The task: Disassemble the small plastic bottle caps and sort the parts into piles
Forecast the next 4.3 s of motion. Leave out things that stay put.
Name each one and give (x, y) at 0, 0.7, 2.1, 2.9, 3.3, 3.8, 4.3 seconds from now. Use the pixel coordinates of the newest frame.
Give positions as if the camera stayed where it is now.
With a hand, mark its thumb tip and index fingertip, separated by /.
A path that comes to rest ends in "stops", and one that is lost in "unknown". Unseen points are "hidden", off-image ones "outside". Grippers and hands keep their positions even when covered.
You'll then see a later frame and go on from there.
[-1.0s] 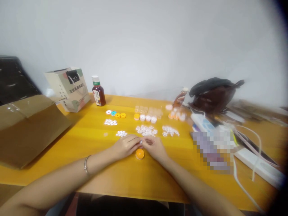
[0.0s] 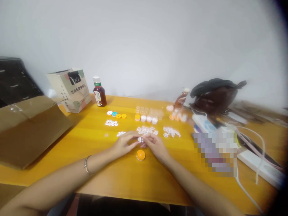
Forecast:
left hand: (139, 142)/(142, 138) (137, 140)/(139, 134) (139, 139)/(138, 143) (138, 140)/(138, 146) (140, 140)/(140, 147) stops
right hand: (142, 138)/(143, 140) (152, 130)/(154, 132) (141, 142)/(141, 141) (141, 140)/(144, 142) (143, 138)/(145, 142) (143, 140)/(144, 139) (143, 140)/(144, 143)

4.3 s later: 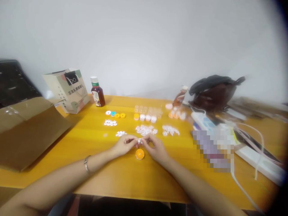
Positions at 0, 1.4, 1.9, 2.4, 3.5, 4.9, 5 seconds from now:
orange plastic cap: (140, 154) (140, 154) (140, 154) (140, 154) (140, 152) (159, 120) (159, 120)
small white plastic valve insert: (140, 141) (137, 137) (139, 139) (171, 130) hidden hidden hidden
left hand: (139, 140)/(139, 147) (137, 137)/(137, 144) (138, 137)/(136, 145) (138, 167)/(142, 148) (141, 161)/(139, 149) stops
right hand: (142, 139)/(143, 142) (144, 134)/(144, 129) (139, 141)/(139, 136) (171, 128)/(171, 129) (140, 161)/(141, 149) (160, 121)/(160, 120) (159, 121)/(159, 120)

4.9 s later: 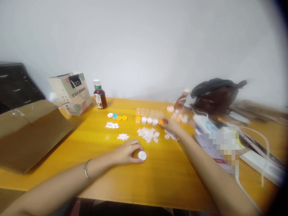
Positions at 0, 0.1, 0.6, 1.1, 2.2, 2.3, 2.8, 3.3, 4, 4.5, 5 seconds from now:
left hand: (143, 162)/(143, 153) (143, 163)/(143, 153) (143, 162)/(144, 153) (140, 159)/(143, 151) (141, 158)/(139, 156) (141, 158)/(139, 156) (141, 156)/(138, 156) (122, 138)/(122, 139) (132, 144)/(131, 145) (143, 157)/(144, 154) (145, 155)/(144, 155)
right hand: (161, 124)/(161, 122) (161, 124)/(161, 122) (155, 130)/(155, 131) (145, 161)/(144, 152) (141, 162)/(143, 156) (141, 161)/(143, 156) (142, 161)/(144, 155) (142, 161)/(144, 155) (142, 161)/(143, 155) stops

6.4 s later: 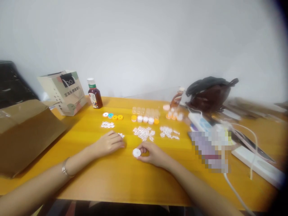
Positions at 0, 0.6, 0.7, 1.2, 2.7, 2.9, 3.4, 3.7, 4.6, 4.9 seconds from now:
white round cap with center hole: (136, 152) (137, 152) (138, 152) (138, 152) (136, 152) (136, 152) (137, 152) (137, 152) (137, 152) (137, 146)
left hand: (122, 146)/(125, 146) (136, 151)/(136, 151) (135, 151)/(135, 151) (135, 152)/(134, 152) (96, 140)/(98, 139) (99, 140)/(100, 139) (114, 147)/(118, 144) (137, 159)/(137, 150) (136, 157)/(138, 151) (137, 151)/(138, 143)

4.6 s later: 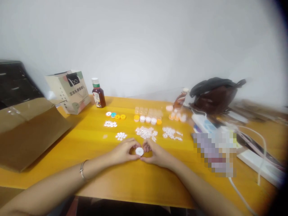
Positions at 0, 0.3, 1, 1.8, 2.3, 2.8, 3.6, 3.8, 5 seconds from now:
white round cap with center hole: (140, 151) (140, 146) (102, 115) stops
clear and white cap assembly: (183, 118) (183, 118) (183, 118) (183, 118) hidden hidden (139, 150) (138, 150) (141, 151)
small white plastic washer: hidden (139, 153) (139, 153) (139, 152) (140, 153) (139, 152) (118, 123) (118, 123) hidden
left hand: (139, 157)/(140, 150) (139, 150)/(140, 143) (105, 116)/(102, 113) (139, 154)/(144, 147) (139, 154)/(142, 153) (137, 152)/(140, 150) (119, 122)/(118, 123) (119, 122)/(119, 123) (140, 157)/(136, 152)
right hand: (143, 158)/(143, 149) (143, 158)/(143, 150) (142, 157)/(142, 151) (166, 126)/(166, 127) unknown

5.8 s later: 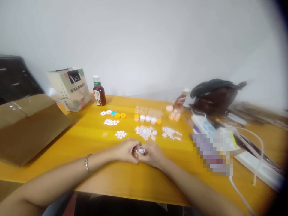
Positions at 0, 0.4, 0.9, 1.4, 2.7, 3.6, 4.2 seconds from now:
left hand: (137, 160)/(136, 152) (139, 160)/(136, 151) (139, 158)/(136, 151) (138, 159)/(137, 151) (140, 155)/(146, 147) (141, 156)/(147, 147) (141, 158)/(144, 145)
right hand: (139, 153)/(143, 155) (136, 157)/(141, 144) (138, 156)/(140, 139) (138, 154)/(140, 143) (137, 160)/(139, 150) stops

